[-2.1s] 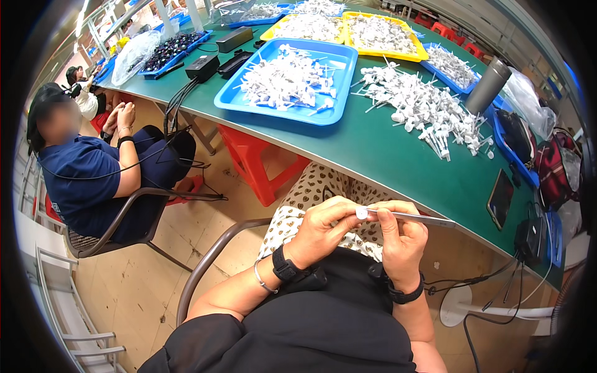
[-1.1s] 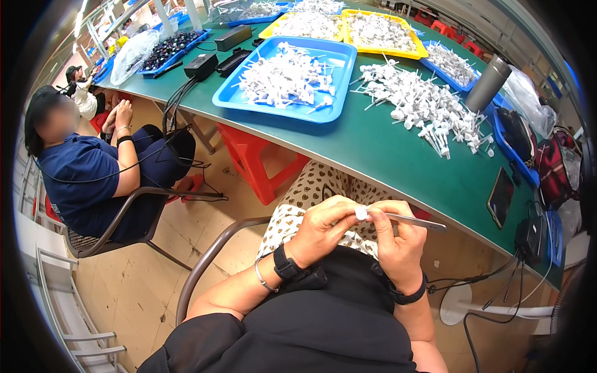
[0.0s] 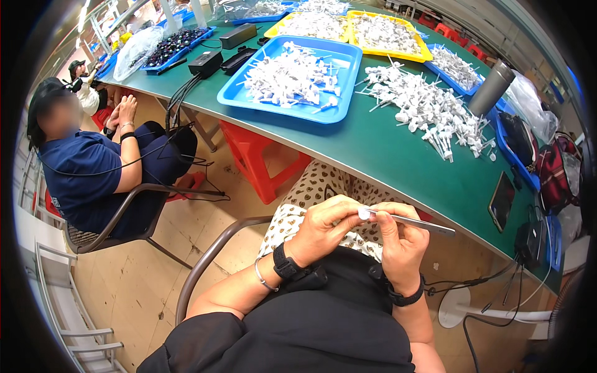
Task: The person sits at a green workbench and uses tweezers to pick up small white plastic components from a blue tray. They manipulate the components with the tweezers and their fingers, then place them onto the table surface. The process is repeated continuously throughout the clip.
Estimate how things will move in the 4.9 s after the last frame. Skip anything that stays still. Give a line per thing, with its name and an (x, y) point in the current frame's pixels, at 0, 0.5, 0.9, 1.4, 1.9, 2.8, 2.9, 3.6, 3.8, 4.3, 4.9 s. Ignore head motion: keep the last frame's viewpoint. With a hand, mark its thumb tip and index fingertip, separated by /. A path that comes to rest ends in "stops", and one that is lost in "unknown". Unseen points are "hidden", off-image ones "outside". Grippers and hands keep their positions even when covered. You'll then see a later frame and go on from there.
metal tweezers: (411, 222) (412, 221) (408, 226) (417, 213) (377, 204) (366, 208) (371, 208) (419, 210) (414, 216) (408, 221) (405, 225)
small white plastic component: (364, 213) (364, 213) (364, 216) (358, 211) (353, 198) (352, 210) (354, 209) (358, 210) (354, 209) (356, 212) (357, 215)
left hand: (361, 218)/(368, 210) (362, 219)/(368, 212) (362, 222)/(368, 213) (359, 217)/(364, 208) (356, 208)/(361, 197) (347, 204)/(355, 209) (351, 205)/(358, 209) (359, 216)/(359, 209) stops
right hand: (380, 214)/(379, 209) (379, 211)/(379, 208) (373, 215)/(377, 213) (396, 208)/(392, 203) (364, 209)/(356, 209) (357, 214)/(356, 211) (358, 214)/(357, 209) (415, 209)/(400, 197) (388, 216)/(389, 201) (376, 216)/(377, 210) (372, 215)/(375, 211)

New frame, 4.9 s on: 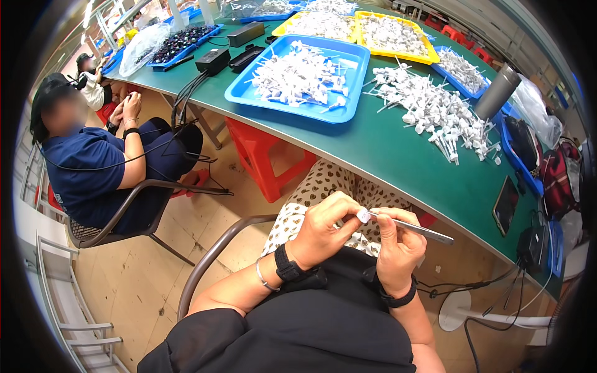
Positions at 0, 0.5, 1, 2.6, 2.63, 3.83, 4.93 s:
metal tweezers: (410, 227) (412, 230) (409, 233) (413, 222) (413, 221) (425, 222) (471, 220)
small white plastic component: (363, 215) (363, 217) (363, 218) (367, 222) (367, 223) (356, 199) hidden
left hand: (363, 217)/(362, 211) (365, 220)/(363, 216) (364, 219)/(362, 215) (365, 224)/(369, 219) (365, 223)/(369, 219) (358, 206)/(360, 201) (434, 117)/(427, 113)
right hand: (378, 216)/(381, 212) (380, 217)/(383, 215) (375, 217)/(378, 216) (378, 217)/(382, 217) (378, 217)/(382, 217) (401, 214)/(400, 208) (454, 210)/(451, 201)

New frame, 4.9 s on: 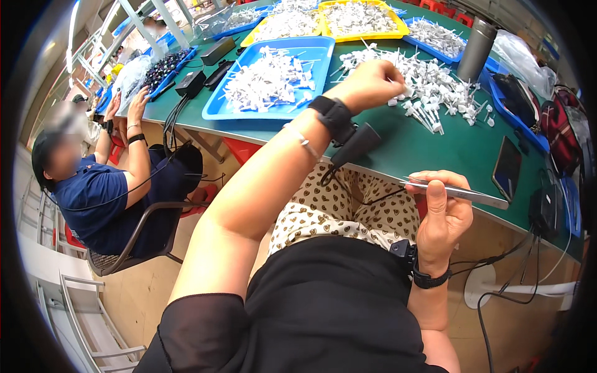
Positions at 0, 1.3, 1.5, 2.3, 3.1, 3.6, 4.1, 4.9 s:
metal tweezers: (456, 192) (401, 203) (399, 204) stops
left hand: (405, 90)/(399, 88) (347, 212)/(353, 203) (347, 212)/(352, 204) (348, 212)/(352, 206) stops
right hand: (433, 184)/(430, 175) (368, 203)/(368, 197) (362, 201)/(365, 198) (361, 200)/(363, 200) stops

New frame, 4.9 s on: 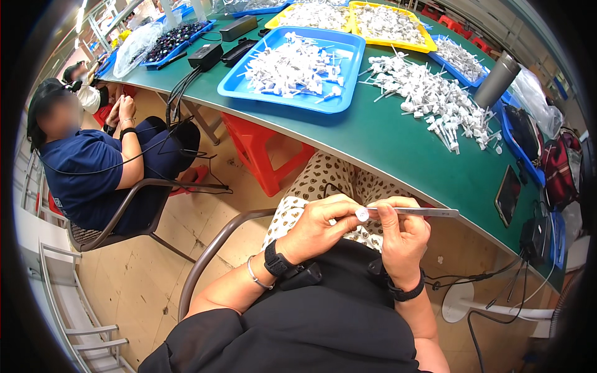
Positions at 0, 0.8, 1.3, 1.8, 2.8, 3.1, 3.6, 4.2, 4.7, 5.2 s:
metal tweezers: (413, 212) (415, 212) (411, 212) (410, 214) (407, 218) (397, 223) (415, 207) (417, 205) (420, 203) (449, 199)
small white plastic component: (362, 214) (362, 211) (363, 212) (363, 214) (361, 215) (359, 219) (356, 209) (352, 195) (347, 193) hidden
left hand: (361, 216)/(365, 212) (361, 217)/(365, 212) (359, 219)/(365, 211) (361, 221)/(367, 211) (360, 219)/(366, 214) (360, 221)/(365, 217) (355, 213)/(366, 206) (351, 205)/(357, 184) (346, 199)/(354, 184) (338, 48)/(334, 24)
right hand: (380, 204)/(379, 207) (379, 206)/(380, 202) (376, 206)/(377, 205) (374, 207)/(377, 208) (370, 209)/(374, 210) (366, 214)/(371, 211) (390, 202)/(387, 197) (392, 201)/(388, 197) (397, 198)/(391, 195) (433, 191)/(427, 186)

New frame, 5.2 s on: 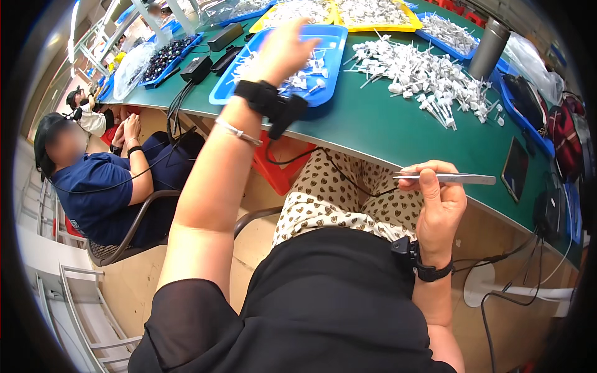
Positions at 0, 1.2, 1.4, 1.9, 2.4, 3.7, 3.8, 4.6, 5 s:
metal tweezers: (445, 178) (443, 181) (427, 184) (416, 190) (412, 194) (410, 198) (410, 197) stops
small white plastic component: hidden (370, 161) (363, 179) (360, 187) (362, 190) (361, 196) stops
left hand: (317, 41)/(309, 19) (377, 169)/(380, 159) (368, 189)/(373, 174) (362, 195)/(369, 189) (362, 200)/(370, 196) (361, 201)/(366, 193) stops
right hand: (426, 171)/(421, 167) (434, 176)/(420, 170) (409, 180)/(400, 175) (385, 186)/(384, 178) (376, 190)/(378, 185) (375, 190)/(376, 187) (376, 191)/(377, 187) (378, 187)/(377, 187) (380, 185)/(377, 187)

